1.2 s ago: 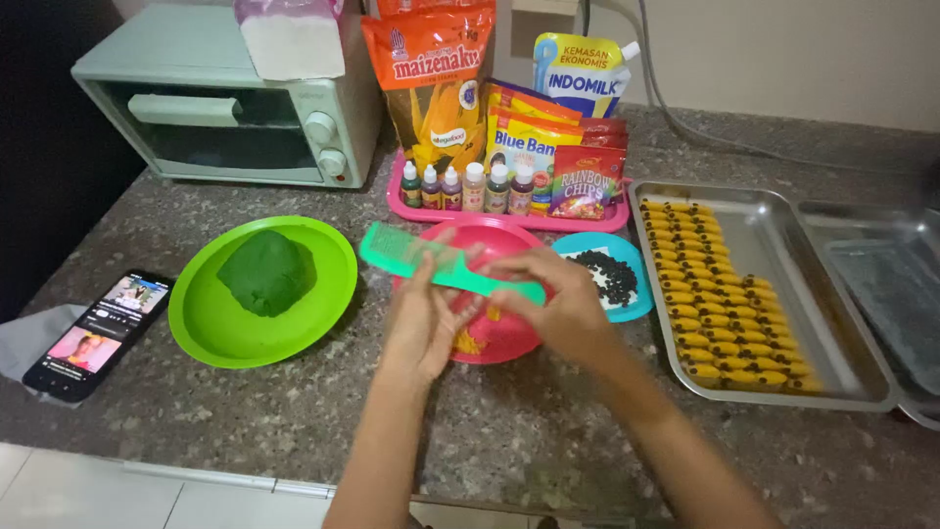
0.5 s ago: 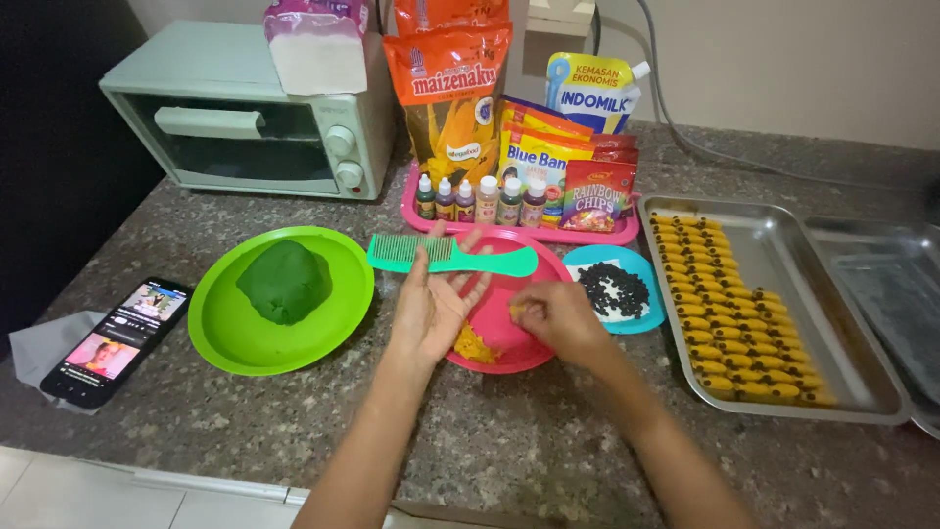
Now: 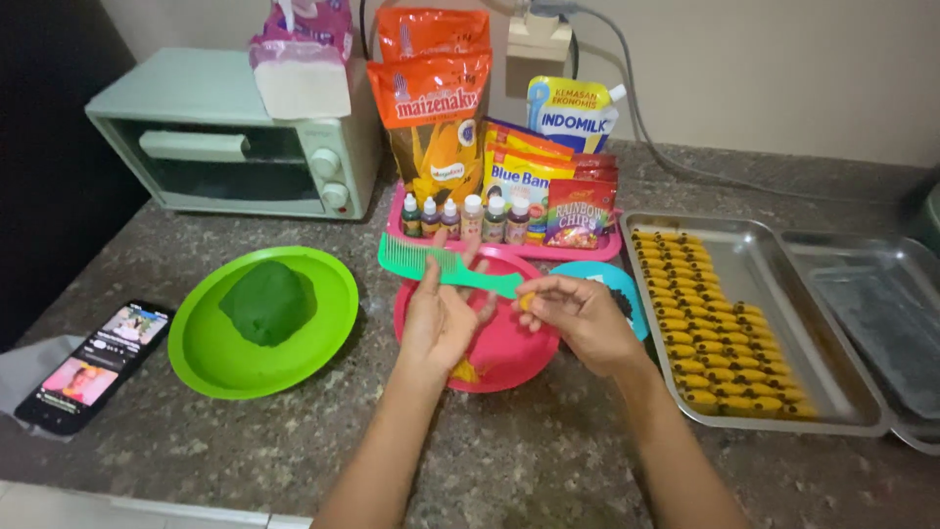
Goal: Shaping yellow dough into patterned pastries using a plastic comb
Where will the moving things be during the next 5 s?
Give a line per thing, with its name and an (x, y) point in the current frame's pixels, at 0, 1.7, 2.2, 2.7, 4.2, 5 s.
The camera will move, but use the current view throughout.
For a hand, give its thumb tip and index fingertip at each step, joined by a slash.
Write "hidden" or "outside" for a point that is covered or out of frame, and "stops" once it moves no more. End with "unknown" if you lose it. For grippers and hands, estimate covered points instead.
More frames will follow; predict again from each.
green plastic comb: (449, 269) (469, 271) (475, 282) (440, 272) (428, 277) (436, 283)
small piece of yellow dough: (526, 303) (497, 333) (485, 337) hidden (425, 311) (431, 313)
left hand: (423, 249)/(459, 242) (462, 262)/(513, 245) (451, 262)/(520, 256) (447, 262)/(495, 247) (397, 259)/(423, 242) (410, 264)/(433, 252)
right hand: (531, 305)/(520, 285) (481, 265)/(464, 198) (475, 251)/(463, 185) (433, 265)/(427, 202) (481, 378)/(475, 376) (467, 362)/(465, 361)

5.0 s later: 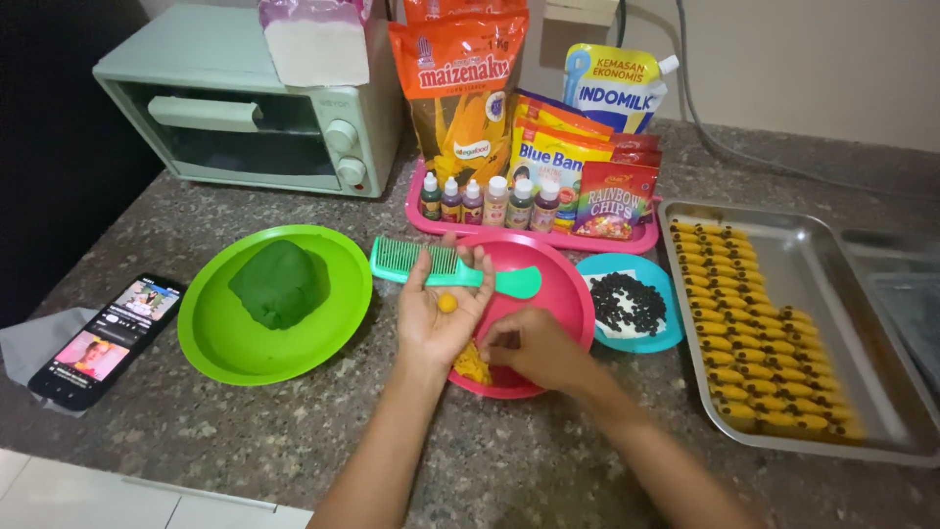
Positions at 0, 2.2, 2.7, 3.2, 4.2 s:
green plastic comb: (454, 270) (452, 257) (480, 275) (513, 302) (512, 309)
small piece of yellow dough: (446, 303) hidden (497, 340) stops
left hand: (427, 248)/(452, 237) (441, 244)/(494, 224) (452, 245)/(531, 234) (460, 286)/(468, 242) (477, 265)/(509, 263)
right hand: (483, 356)/(480, 355) (449, 263)/(450, 181) (483, 268)/(455, 179) (446, 277)/(492, 202) (483, 282)/(462, 267)

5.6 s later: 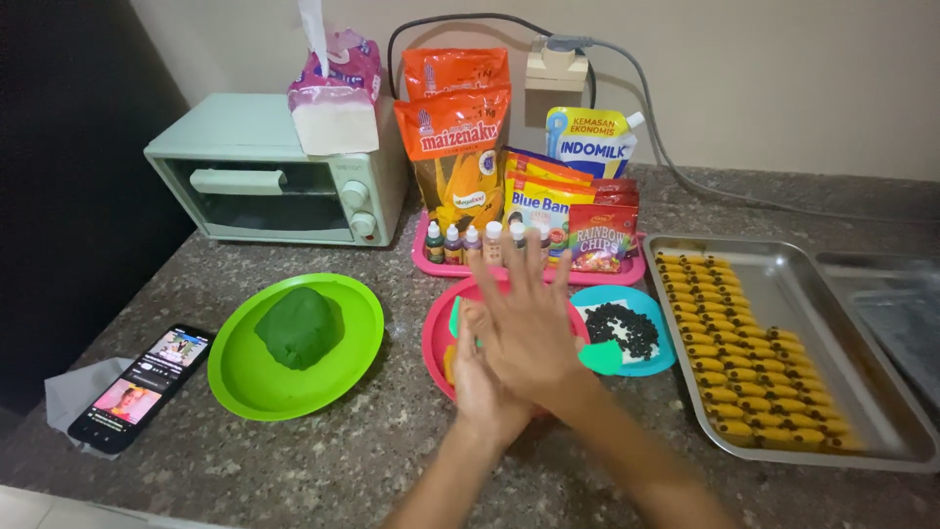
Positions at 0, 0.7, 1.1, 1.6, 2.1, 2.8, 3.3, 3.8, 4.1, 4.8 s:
green plastic comb: (587, 354) (581, 350) (498, 329) (549, 356) (553, 351) (545, 346) (500, 329) (544, 353) (536, 346) (537, 349)
left hand: (465, 302)/(523, 274) (457, 300)/(513, 275) (476, 305)/(537, 275) (516, 307)/(582, 296) (504, 301)/(562, 291) (497, 301)/(557, 288) (504, 306)/(568, 305) (518, 308)/(577, 300) (509, 303)/(567, 302) (504, 303)/(558, 294)
right hand: (467, 301)/(466, 248) (465, 299)/(463, 248) (494, 277)/(487, 228) (540, 243)/(531, 211) (573, 246)/(556, 221) (518, 338)/(524, 317) (512, 288)/(502, 254) (528, 255)/(517, 250) (534, 317)/(530, 292) (531, 344)/(536, 320)

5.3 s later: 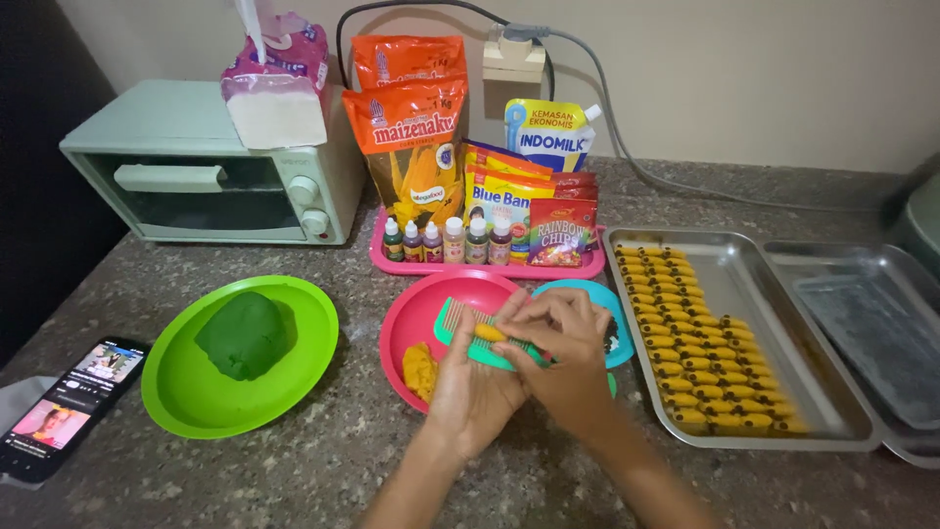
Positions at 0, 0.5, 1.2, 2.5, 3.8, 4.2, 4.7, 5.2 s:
left hand: (466, 306)/(522, 292) (467, 308)/(524, 313) (451, 303)/(516, 298) (461, 307)/(526, 308) stops
right hand: (489, 348)/(496, 321) (483, 344)/(489, 320) (597, 329)/(593, 325) (576, 327)/(573, 329) (553, 325)/(557, 327) (575, 305)/(572, 302) (486, 331)/(491, 335) (482, 330)/(488, 328)

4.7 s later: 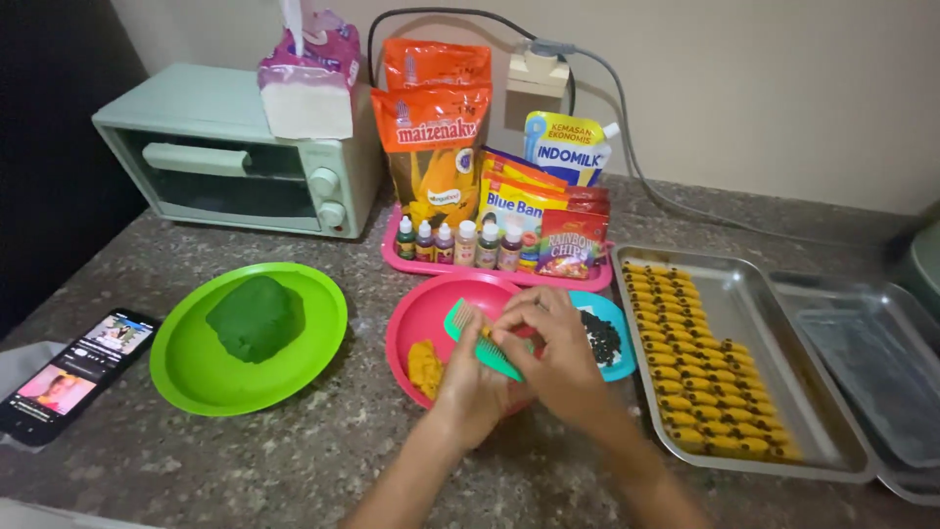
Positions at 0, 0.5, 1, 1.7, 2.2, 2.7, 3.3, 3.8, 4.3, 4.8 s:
green plastic comb: (496, 354) (500, 351) (521, 363) (510, 365) (510, 365) (513, 365) (530, 380) (532, 386) (527, 381) (525, 373)
small piece of yellow dough: (489, 332) (493, 335) (497, 338) (483, 336) (483, 337) (486, 337) (510, 348) (517, 352) (512, 348) (508, 344)
dark chocolate chip: hidden hidden (486, 333) (473, 331) (472, 331) (474, 331) (499, 341) (506, 347) (503, 341) (497, 338)
left hand: (478, 311)/(532, 319) (485, 312)/(536, 316) (480, 306)/(541, 312) (469, 305)/(532, 314) (469, 307)/(531, 316) (471, 308)/(532, 316) (501, 316)/(555, 330) (512, 319)/(561, 333) (505, 315)/(551, 331) (493, 309)/(552, 326)
right hand: (495, 332)/(499, 337) (491, 331)/(496, 329) (572, 300)/(567, 300) (564, 337)/(557, 335) (574, 339)/(572, 342) (579, 343)/(579, 344) (526, 328)/(524, 335) (521, 335)/(520, 337) (519, 335)/(512, 338) (524, 337)/(516, 323)

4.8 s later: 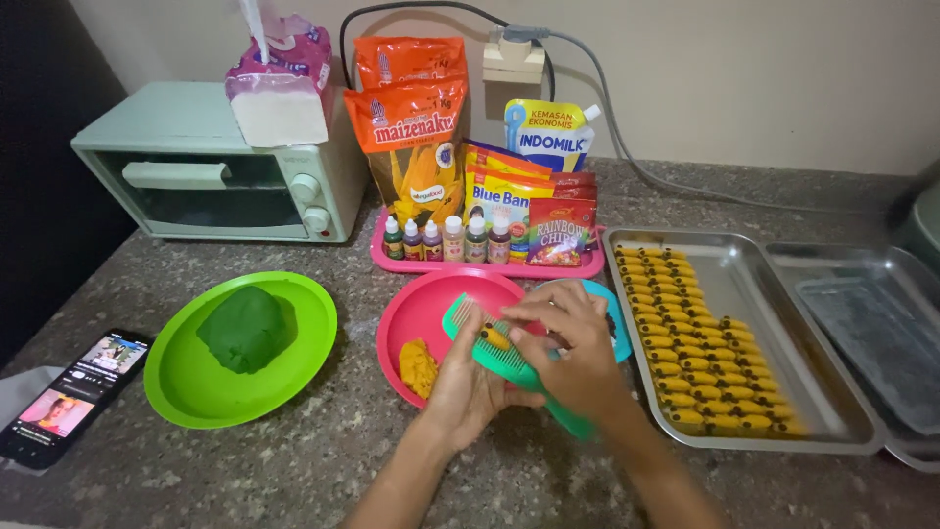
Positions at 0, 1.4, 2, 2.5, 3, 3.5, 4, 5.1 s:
green plastic comb: (515, 367) (513, 347) (519, 345) (519, 344) (520, 345) (520, 343) (499, 336) (433, 290)
small piece of yellow dough: (496, 339) (711, 269) (732, 310) stops
left hand: (478, 305)/(541, 318) (466, 295)/(532, 295) (472, 289)/(536, 292) (474, 291)/(537, 294) (476, 292)/(539, 296) (475, 289)/(540, 293) (446, 285)/(510, 281) (365, 261)/(425, 241)
right hand: (510, 331)/(501, 317) (690, 279)/(693, 274) (750, 312)/(734, 309) (760, 316)/(726, 316) (751, 316)/(744, 324) (759, 319)/(743, 326) (698, 296)/(688, 291) (435, 400)/(442, 375)

